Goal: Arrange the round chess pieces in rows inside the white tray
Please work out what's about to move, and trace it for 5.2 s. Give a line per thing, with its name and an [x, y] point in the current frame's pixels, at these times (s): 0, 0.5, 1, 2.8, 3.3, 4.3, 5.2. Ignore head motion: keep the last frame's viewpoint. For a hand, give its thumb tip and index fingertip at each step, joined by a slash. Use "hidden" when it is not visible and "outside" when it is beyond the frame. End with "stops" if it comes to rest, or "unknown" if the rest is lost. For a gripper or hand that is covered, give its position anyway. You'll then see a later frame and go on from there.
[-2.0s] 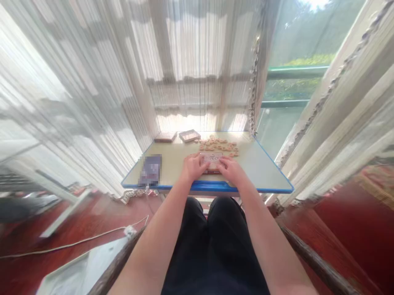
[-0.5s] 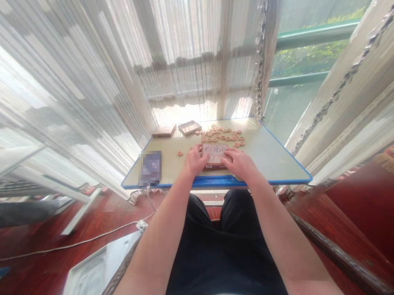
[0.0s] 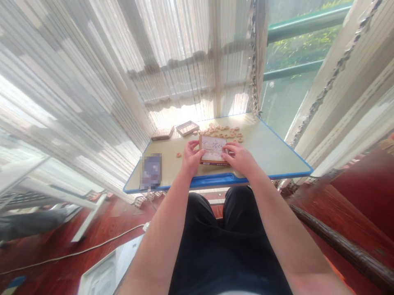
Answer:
printed game box: [213, 150] [217, 152] [218, 150] [238, 119] stops
white tray: [187, 129] [187, 129] [187, 129] [187, 129] [187, 129] [195, 126] [227, 142]
left hand: [205, 149]/[198, 143] [208, 156]/[208, 145] [209, 155]/[208, 144] [233, 119]/[232, 116] [210, 120]/[214, 118] [190, 131]/[192, 132] [216, 124]/[217, 131]
right hand: [223, 154]/[222, 147] [228, 151]/[224, 146] [229, 148]/[227, 144] [247, 122]/[246, 118] [242, 119]/[243, 118] [225, 137]/[222, 137] [230, 129]/[226, 131]

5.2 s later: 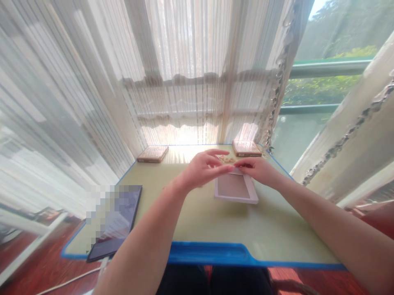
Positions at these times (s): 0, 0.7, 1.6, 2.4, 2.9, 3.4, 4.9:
white tray: [235, 187] [225, 202] stops
round wooden chess piece: [179, 200] [179, 200] [179, 200] [179, 200] [198, 183] [196, 175] hidden
left hand: [227, 165]/[225, 174] [190, 188]/[179, 185] [185, 199]/[187, 189] [201, 180]/[201, 168] [198, 181]/[189, 169] [196, 184]/[200, 177] [193, 166]/[201, 165]
right hand: [240, 167]/[234, 167] [251, 195]/[250, 191] [237, 181]/[240, 173] [240, 176]/[237, 172] [233, 175]/[229, 164] [238, 168]/[234, 164] [236, 189]/[224, 190]

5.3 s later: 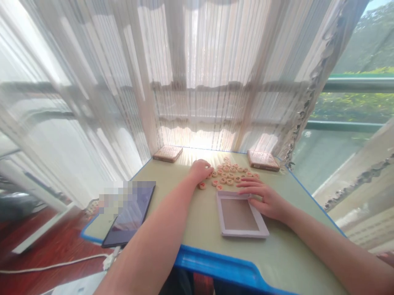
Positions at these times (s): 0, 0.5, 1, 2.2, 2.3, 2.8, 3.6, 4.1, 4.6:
round wooden chess piece: hidden [243, 183] [244, 186] [228, 203] [230, 203] [231, 202] [229, 196] stops
left hand: [213, 169]/[212, 168] [210, 166]/[209, 165] [225, 164]/[225, 162] [223, 195]/[221, 198] [224, 195]/[221, 198] [226, 197]/[223, 197] [226, 189]/[221, 191] [229, 174]/[231, 174] [220, 173]/[223, 173]
right hand: [252, 197]/[239, 193] [244, 184]/[236, 179] [245, 188]/[238, 182] [231, 205]/[231, 202] [232, 205]/[231, 204] [232, 205]/[231, 204] [233, 196]/[230, 198] [238, 190]/[236, 187] [240, 190]/[237, 192]

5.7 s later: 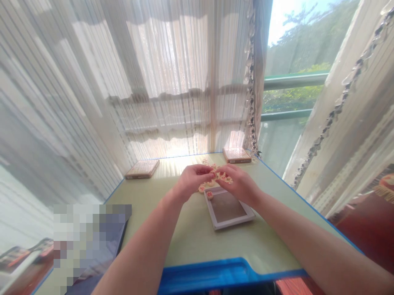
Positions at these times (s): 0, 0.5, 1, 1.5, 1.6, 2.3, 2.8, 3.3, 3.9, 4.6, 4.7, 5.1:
round wooden chess piece: [214, 171] [218, 193] [214, 202] stops
left hand: [217, 176]/[215, 171] [198, 171]/[195, 179] [204, 185]/[200, 193] [208, 190]/[204, 195] [208, 189]/[204, 194] [191, 182]/[192, 181] [196, 181]/[194, 181] [198, 176]/[197, 177] [203, 173]/[203, 173] [217, 180]/[218, 180] [218, 180]/[218, 180] [212, 174]/[214, 176]
right hand: [216, 180]/[214, 174] [221, 194]/[221, 191] [215, 206]/[217, 202] [213, 206]/[216, 203] [212, 206]/[216, 203] [221, 190]/[216, 190] [218, 190]/[216, 190] [223, 183]/[220, 183] [223, 182]/[221, 182] [220, 184]/[216, 179] stops

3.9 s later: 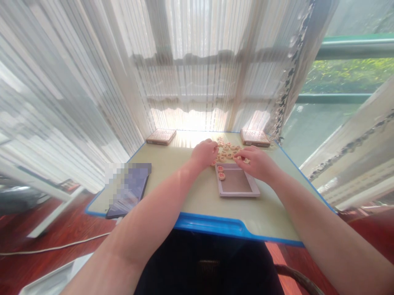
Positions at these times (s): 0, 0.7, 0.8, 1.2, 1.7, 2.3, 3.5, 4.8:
round wooden chess piece: hidden [230, 156] [231, 156] [233, 156] [223, 166] stops
left hand: [217, 148]/[218, 148] [231, 156]/[232, 156] [232, 156]/[232, 156] [228, 149]/[229, 152] [217, 150]/[215, 155] stops
right hand: [237, 159]/[234, 159] [233, 159]/[230, 155] [233, 159]/[230, 154] [233, 159]/[233, 154] [223, 167]/[224, 163] [222, 170]/[221, 166] [223, 177]/[219, 178] [224, 176]/[221, 175]

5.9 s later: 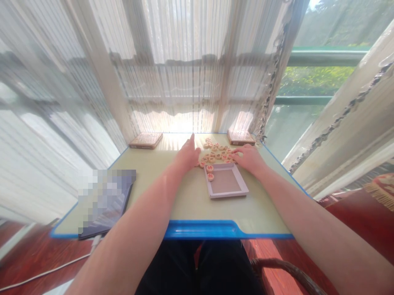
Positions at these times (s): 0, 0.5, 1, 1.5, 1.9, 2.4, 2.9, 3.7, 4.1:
left hand: [199, 149]/[194, 136] [201, 151]/[195, 142] [200, 156]/[200, 152] [200, 156]/[200, 150] [201, 156]/[201, 151] [201, 156]/[201, 151] [201, 156]/[201, 151] [193, 142]/[195, 145] [191, 138]/[196, 145]
right hand: [233, 154]/[233, 152] [233, 156]/[231, 155] [243, 153]/[236, 152] [239, 155]/[237, 151] [237, 153]/[234, 151] [233, 156]/[230, 154] [230, 157]/[224, 159] [231, 156]/[228, 155] [229, 157]/[229, 155]

